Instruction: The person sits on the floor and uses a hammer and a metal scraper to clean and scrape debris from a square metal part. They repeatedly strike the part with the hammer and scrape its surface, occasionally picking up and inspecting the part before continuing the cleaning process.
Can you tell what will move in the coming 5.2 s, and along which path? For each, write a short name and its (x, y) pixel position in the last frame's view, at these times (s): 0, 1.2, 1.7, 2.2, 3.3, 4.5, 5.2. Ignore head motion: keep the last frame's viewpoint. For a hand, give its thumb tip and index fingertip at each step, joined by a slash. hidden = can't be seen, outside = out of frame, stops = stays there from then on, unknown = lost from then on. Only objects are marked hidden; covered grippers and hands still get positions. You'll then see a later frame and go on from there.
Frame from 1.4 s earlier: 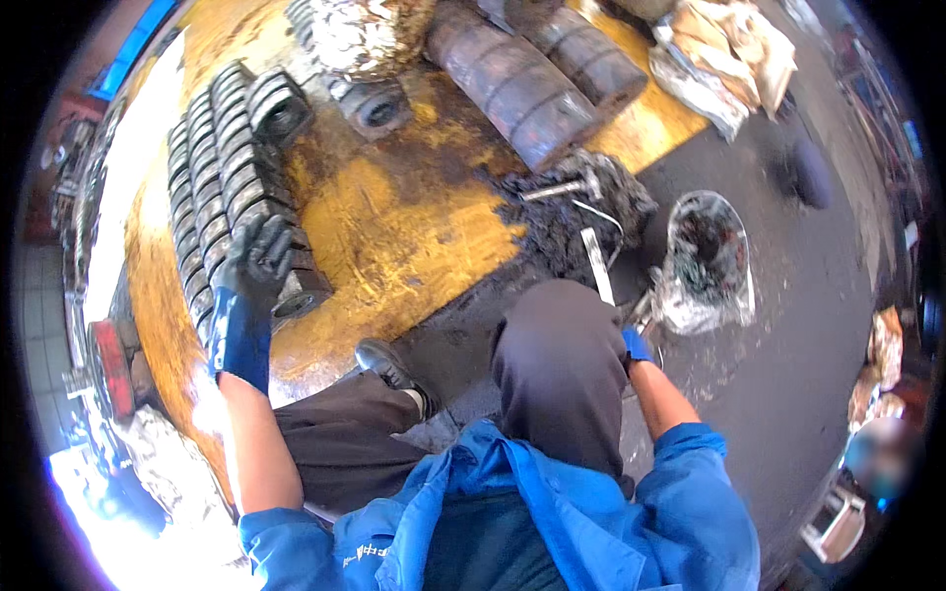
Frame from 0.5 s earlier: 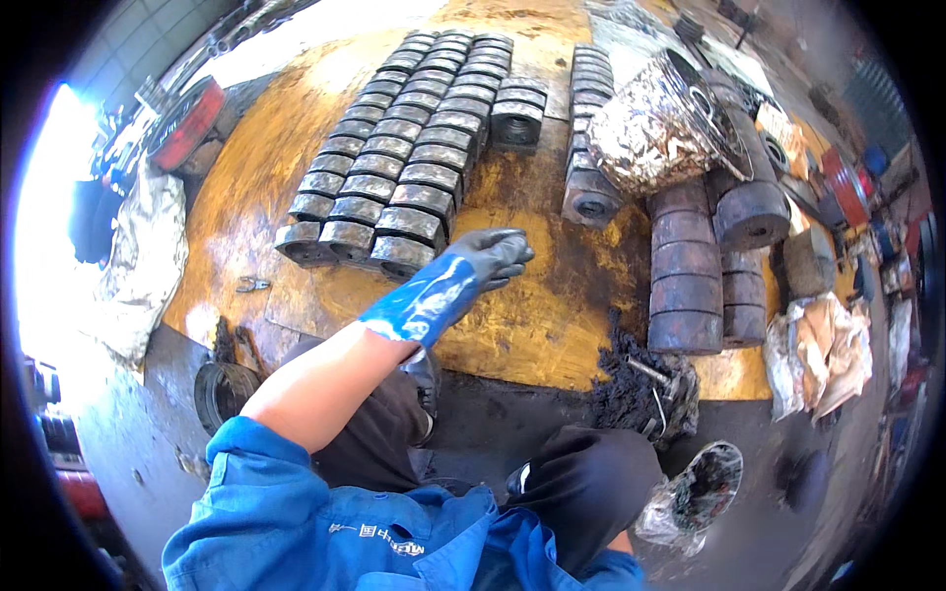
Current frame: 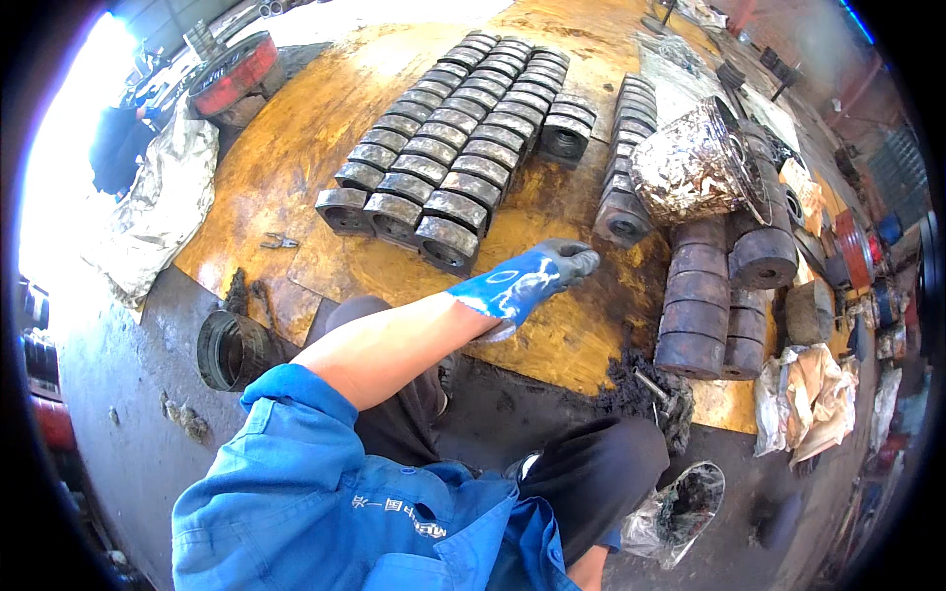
square metal block with round bore: (622, 222) (622, 222) (626, 213) (631, 215) (576, 305) stops
flat metal scraper with cross rod: hidden (721, 318) (726, 316) (727, 315) (727, 317) (612, 384) (594, 345)
left hand: (599, 259)/(594, 259) (569, 251)/(569, 266) (614, 215)/(628, 213) (626, 207)/(635, 210) (551, 299)/(566, 298) (522, 159)/(546, 175) (501, 152)/(533, 167)
right hand: (622, 469)/(620, 464) (709, 342)/(720, 331) (712, 340)/(723, 329) (711, 341)/(722, 331) (712, 339)/(722, 331) (615, 397)/(610, 378) (604, 356)/(604, 349)

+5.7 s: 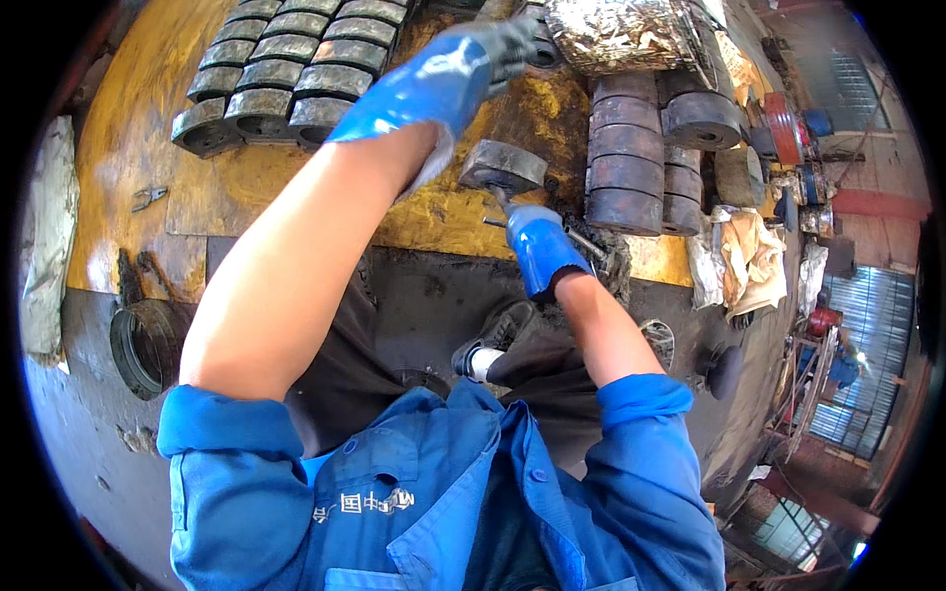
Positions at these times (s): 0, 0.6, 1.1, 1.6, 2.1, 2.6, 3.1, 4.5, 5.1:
flat metal scraper with cross rod: (504, 204) (514, 196) (505, 202) (508, 206) (533, 203) (528, 209) (515, 206) (499, 207) (496, 207)
steel hammer: (591, 248) hidden hidden (592, 252) (619, 262) (671, 263) (559, 255) (555, 261) (510, 247)
left hand: (535, 26)/(526, 36) (503, 208)/(505, 187) (503, 202)/(500, 198) (504, 202)/(500, 200) (531, 175)/(538, 165) (537, 179)/(534, 177) (501, 200)/(504, 197) (488, 213)/(486, 212) (479, 212)/(482, 209)
right hand: (516, 219)/(517, 212) (519, 212)/(516, 206) (578, 217)/(564, 220) (576, 232)/(566, 224) (630, 248)/(626, 244) (608, 269)/(615, 256) (529, 258)/(536, 252) (522, 266)/(525, 266) (507, 275)/(516, 272)

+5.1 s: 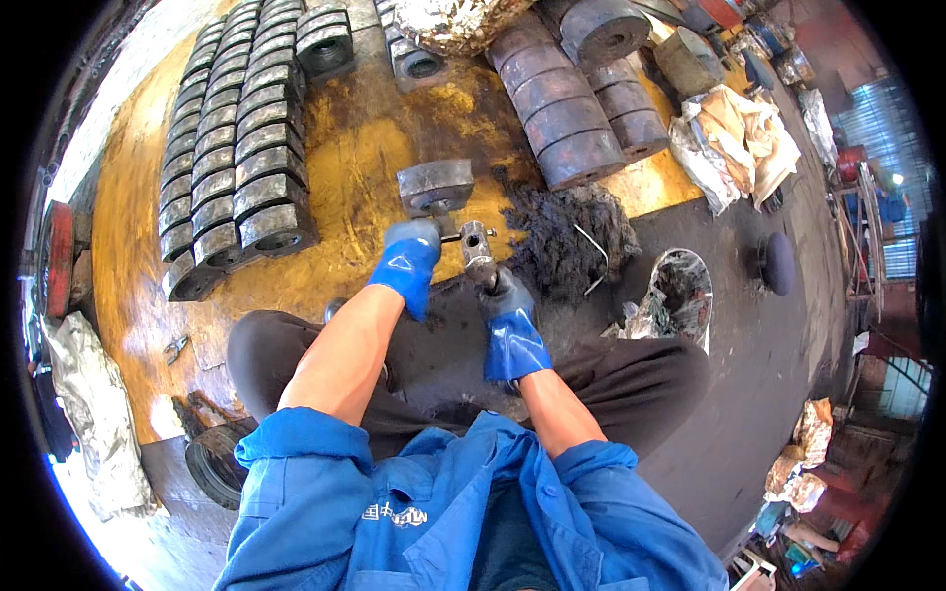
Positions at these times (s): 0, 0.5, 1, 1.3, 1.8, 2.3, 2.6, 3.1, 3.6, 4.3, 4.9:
flat metal scraper with cross rod: (442, 226) (441, 229) (447, 230) (449, 226) (492, 227) (460, 202) (445, 202) (429, 201) (459, 194) (513, 195) (500, 200)
steel hammer: (479, 254) (565, 247) (556, 227) stops
left hand: (428, 240)/(432, 235) (429, 237)/(429, 233) (431, 251)/(433, 244) (444, 257)/(442, 245) (358, 107)/(348, 85) (283, 113)/(278, 99) (236, 136)/(234, 117) (190, 172)/(193, 152) (203, 152)/(209, 152) (190, 181)/(208, 160) (281, 104)/(276, 102)
right hand: (482, 283)/(490, 276) (563, 221)/(556, 232) (473, 244)/(468, 226) (468, 250)/(468, 241) (528, 237)/(523, 237) (492, 194)/(502, 214) (452, 191)/(465, 205) (433, 199)/(449, 201) (471, 189)/(484, 195) (554, 201)/(552, 209) (536, 207)/(536, 215)

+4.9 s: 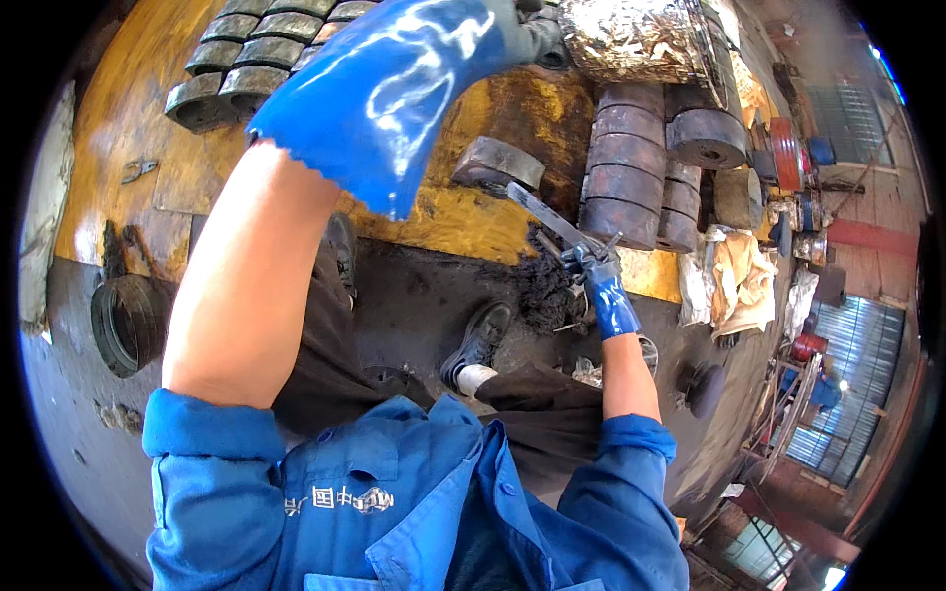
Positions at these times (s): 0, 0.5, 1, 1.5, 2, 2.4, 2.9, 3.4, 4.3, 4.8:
flat metal scraper with cross rod: (550, 219) (517, 200) (498, 221) (527, 192) (455, 257) (431, 188) (424, 212) (490, 232) (570, 227) (688, 214)
left hand: (556, 28)/(528, 13) (558, 31)/(541, 20) outside/(530, 18) outside outside (522, 17)/(510, 6) (513, 19)/(488, 2) (509, 41)/(500, 20) (518, 96)/(515, 71) (455, 114)/(438, 136)
right hand: (577, 245)/(571, 251) (544, 229)/(544, 218) (509, 237)/(511, 222) (525, 202)/(531, 198) (481, 271)/(464, 255) (448, 198)/(438, 183) (428, 234)/(431, 213) (490, 251)/(489, 247) (569, 230)/(576, 217) (690, 239)/(686, 230)

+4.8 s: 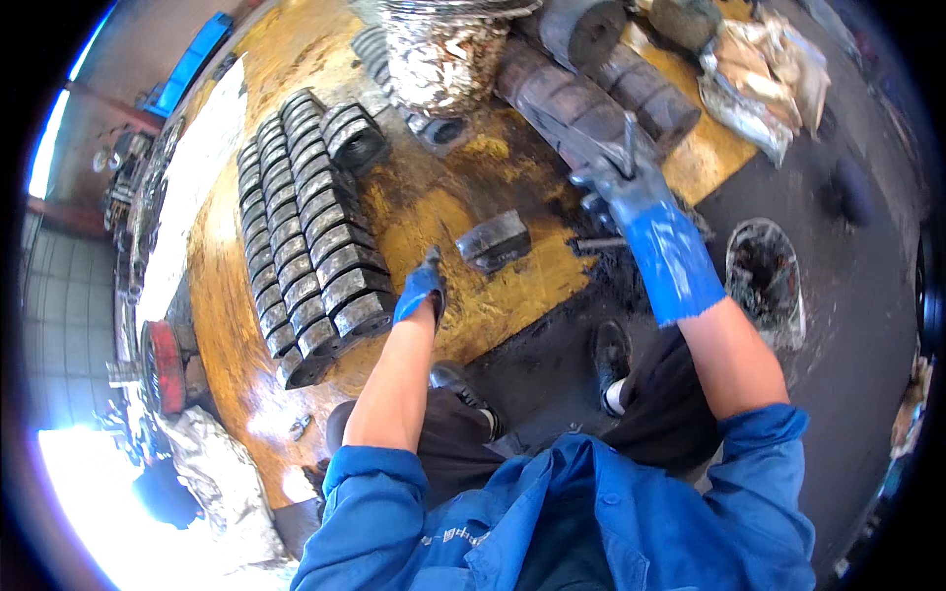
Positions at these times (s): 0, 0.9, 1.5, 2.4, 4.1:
square metal block with round bore: (494, 241) (508, 260) (491, 279) stops
flat metal scraper with cross rod: (573, 142) (584, 112) (569, 115) (582, 119) (548, 122)
greasy metal ring: hidden hidden (492, 276) (496, 277) (384, 214)
left hand: (428, 249)/(441, 265) (493, 263)/(497, 265) (464, 283)/(474, 287) (501, 281)/(479, 271) (374, 226)/(386, 226)
right hand: (601, 154)/(592, 152) (593, 131)/(581, 122) (577, 128)/(574, 128) (605, 131)/(600, 139) (571, 137)/(562, 133)

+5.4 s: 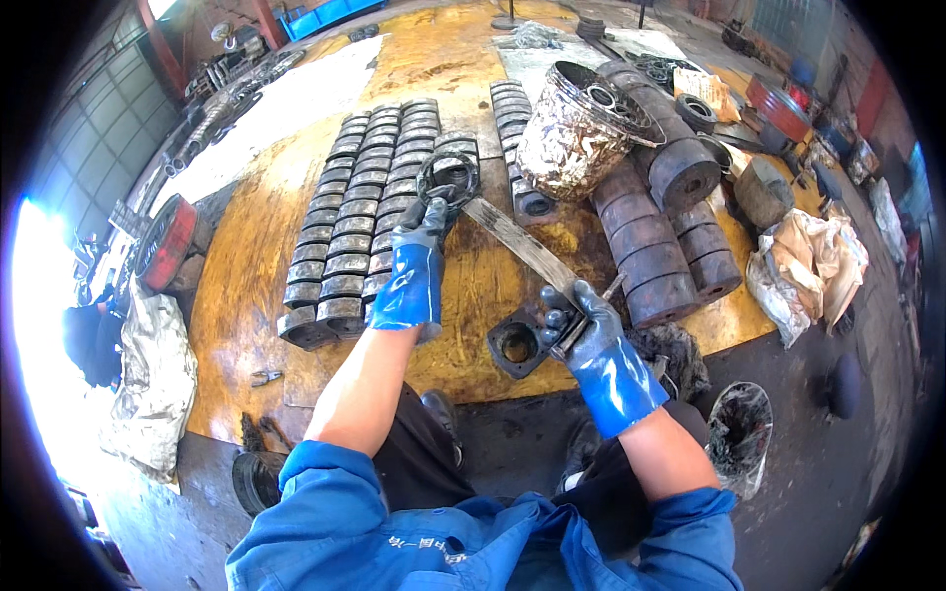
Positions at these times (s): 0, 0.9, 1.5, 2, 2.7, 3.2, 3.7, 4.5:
flat metal scraper with cross rod: (526, 250) (537, 252) (549, 262) (534, 262) (547, 254) (536, 258) (524, 279) (557, 261)
greasy metal ring: (448, 179) (468, 192) (484, 223) (482, 233) (472, 213) (474, 236) (477, 239) (462, 207)
left hand: (444, 206)/(447, 196) (462, 216)/(463, 209) (471, 242)/(471, 238) (483, 245)/(476, 244) (470, 231)/(471, 227) (471, 246)/(466, 245) (470, 254)/(468, 254) (449, 225)/(457, 223)
right hand: (583, 282)/(568, 282) (587, 280)/(564, 280) (578, 277)/(551, 281) (564, 273)/(547, 275) (591, 271)/(565, 272) (570, 284)/(559, 277) (557, 309)/(547, 294) (609, 280)/(595, 284)

